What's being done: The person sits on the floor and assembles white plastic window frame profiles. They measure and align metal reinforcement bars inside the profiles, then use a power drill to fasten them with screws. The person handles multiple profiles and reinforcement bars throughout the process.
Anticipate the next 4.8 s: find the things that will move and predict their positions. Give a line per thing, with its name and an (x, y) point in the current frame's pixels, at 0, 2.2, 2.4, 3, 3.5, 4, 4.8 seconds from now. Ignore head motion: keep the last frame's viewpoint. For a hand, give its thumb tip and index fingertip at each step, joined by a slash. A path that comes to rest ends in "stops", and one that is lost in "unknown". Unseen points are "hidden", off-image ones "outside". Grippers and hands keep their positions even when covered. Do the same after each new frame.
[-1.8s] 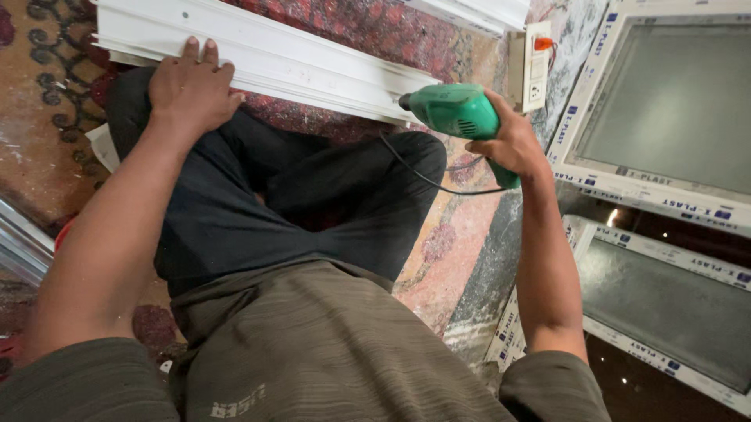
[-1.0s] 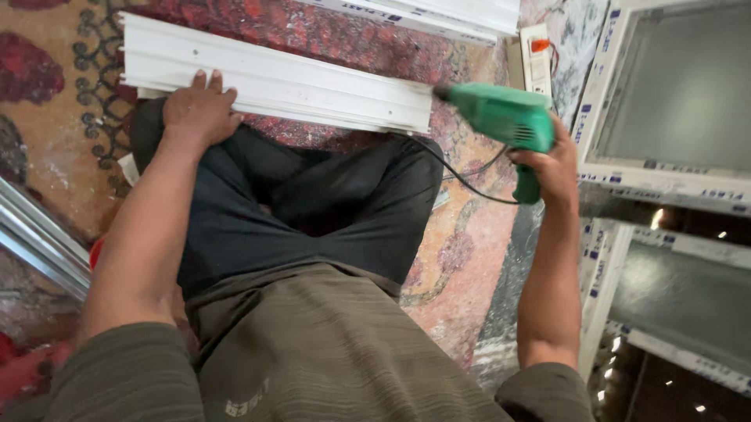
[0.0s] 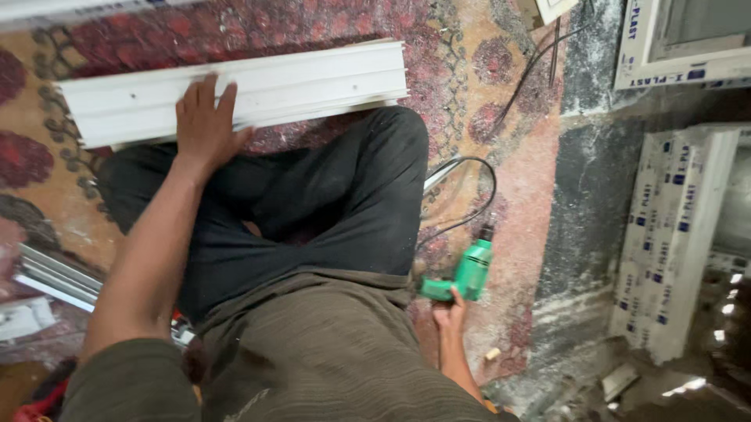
green power drill: (469, 272) (411, 294) stops
short white plastic profile: (237, 94) hidden hidden hidden (207, 28) (189, 36) (461, 182)
right hand: (454, 281)/(452, 273) (365, 171)/(389, 137) (365, 171)/(388, 137) (374, 174)/(397, 140) (352, 165)/(384, 128) (363, 151)/(399, 106) (466, 291)/(495, 250)

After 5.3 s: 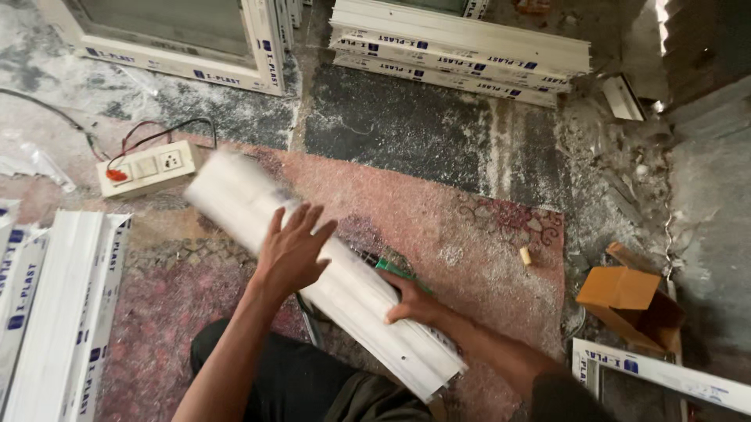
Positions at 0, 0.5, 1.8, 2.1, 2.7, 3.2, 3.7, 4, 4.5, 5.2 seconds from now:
short white plastic profile: (326, 275) (446, 110) (477, 21) (470, 27) (461, 35) (437, 36) hidden hidden hidden hidden
left hand: (324, 261)/(328, 221) (322, 289)/(316, 258) (357, 252)/(353, 231) (357, 253)/(353, 230) (357, 251)/(354, 229) (360, 251)/(354, 230) (355, 256)/(355, 232) (360, 251)/(356, 230) (357, 243)/(350, 224) (199, 304)/(194, 308)
right hand: (387, 319)/(373, 265) (434, 157)/(434, 144) (449, 26)/(473, 38) (449, 24)/(474, 42) (459, 19)/(481, 38) (457, 11)/(474, 32) unknown

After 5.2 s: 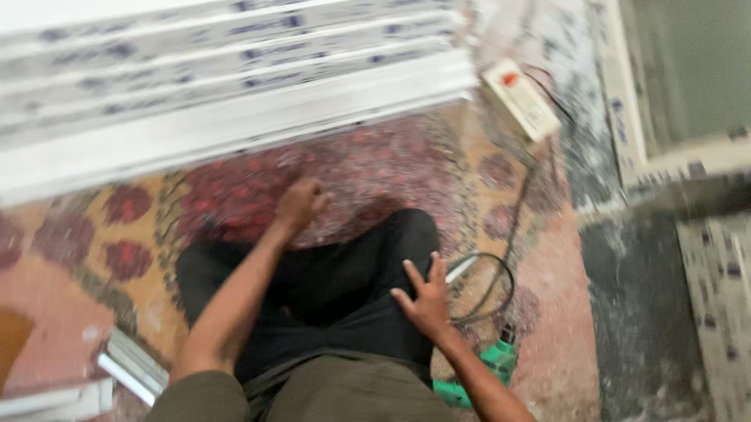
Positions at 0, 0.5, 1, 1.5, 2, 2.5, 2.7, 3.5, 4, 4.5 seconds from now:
long white plastic profile: (199, 138) (145, 115) (197, 112) (187, 183) (177, 213) (181, 213) (185, 217) (178, 227) (109, 299) (109, 299)
left hand: (332, 196)/(324, 192) (229, 146)/(209, 98) (235, 150)/(239, 92) (254, 214)/(264, 159) (287, 218)/(302, 173) (208, 224)/(216, 177) (213, 232)/(224, 180) (233, 226)/(222, 183) (139, 374)/(126, 380) (165, 403)/(154, 404)
right hand: (394, 293)/(407, 263) (385, 271)/(393, 242) (383, 275)/(391, 247) (385, 277)/(391, 249) (384, 273)/(389, 246) (362, 238)/(360, 201) (332, 203)/(321, 157) (332, 196)/(306, 157) (314, 237)/(304, 216) (311, 232)/(303, 213)

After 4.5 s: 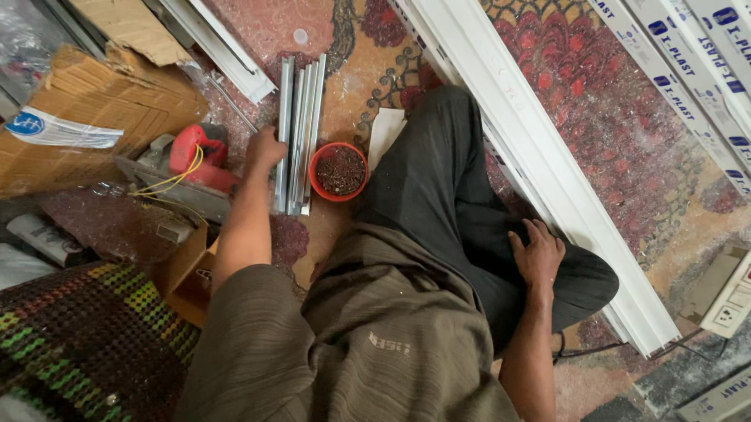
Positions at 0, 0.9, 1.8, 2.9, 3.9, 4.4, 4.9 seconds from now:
metal reinforcement bar: (284, 131) (271, 113) (273, 113) (276, 112) (263, 123) (326, 84) (524, 129)
metal reinforcement bar: hidden hidden hidden (304, 125) (279, 128) (357, 97) (477, 114)
left hand: (285, 141)/(279, 130) (273, 133)/(257, 117) (293, 147)/(286, 141) (304, 146)/(295, 132) (278, 134)/(277, 123) (354, 92)/(347, 72) (495, 136)/(497, 138)
right hand: (511, 234)/(526, 219) (521, 228)/(535, 213) (524, 225)/(536, 208) (523, 225)/(534, 208) (522, 225)/(532, 208) (503, 220)/(520, 197) (518, 214)/(544, 190)

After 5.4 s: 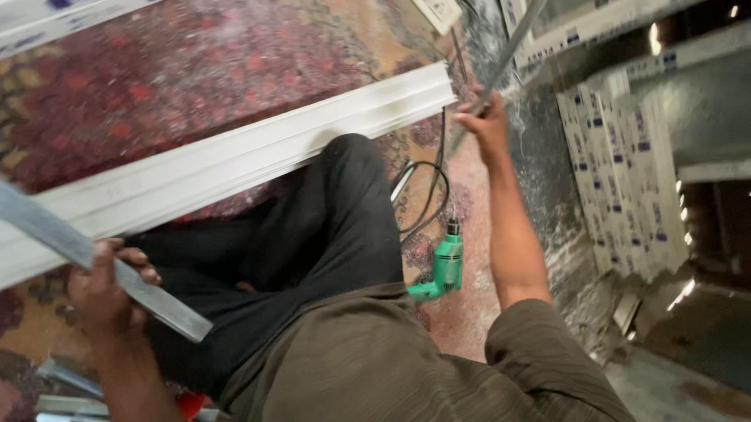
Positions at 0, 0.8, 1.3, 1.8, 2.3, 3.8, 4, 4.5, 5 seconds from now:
long white plastic profile: (199, 173) (199, 173) (199, 173) (199, 173) (199, 173) (263, 164) (261, 167) stops
metal reinforcement bar: (507, 56) (503, 89) (488, 81) (483, 77) (453, 88) hidden hidden hidden hidden
metal reinforcement bar: (94, 258) (191, 163) (193, 159) (197, 158) (194, 160) (201, 165) stops
left hand: (102, 246)/(116, 243) (214, 173)/(212, 178) (219, 170)/(216, 178) (221, 168)/(217, 176) (219, 168)/(215, 177) (224, 171)/(224, 179) (225, 171)/(225, 179) stops
right hand: (462, 117)/(476, 95) (521, 93)/(513, 92) (504, 79)/(497, 80) (492, 76)/(486, 71) (466, 84)/(462, 73) (435, 94)/(437, 95) stops

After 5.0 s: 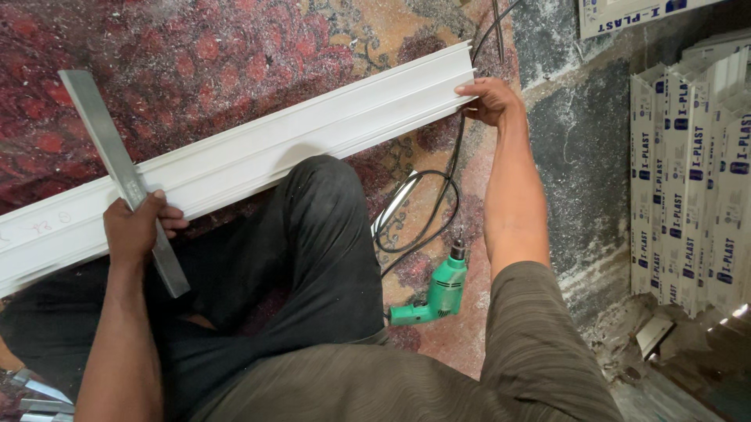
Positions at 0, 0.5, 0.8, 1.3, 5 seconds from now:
long white plastic profile: (223, 171) (223, 170) (186, 179) (103, 191) outside
metal reinforcement bar: (124, 182) (134, 183) (140, 180) (135, 175) outside
left hand: (159, 192)/(165, 198) (164, 191)/(171, 198) (166, 185)/(171, 195) (152, 169)/(163, 183) outside
right hand: (459, 90)/(458, 87) (463, 88)/(462, 85) (468, 89)/(464, 82) (458, 82)/(455, 84) outside

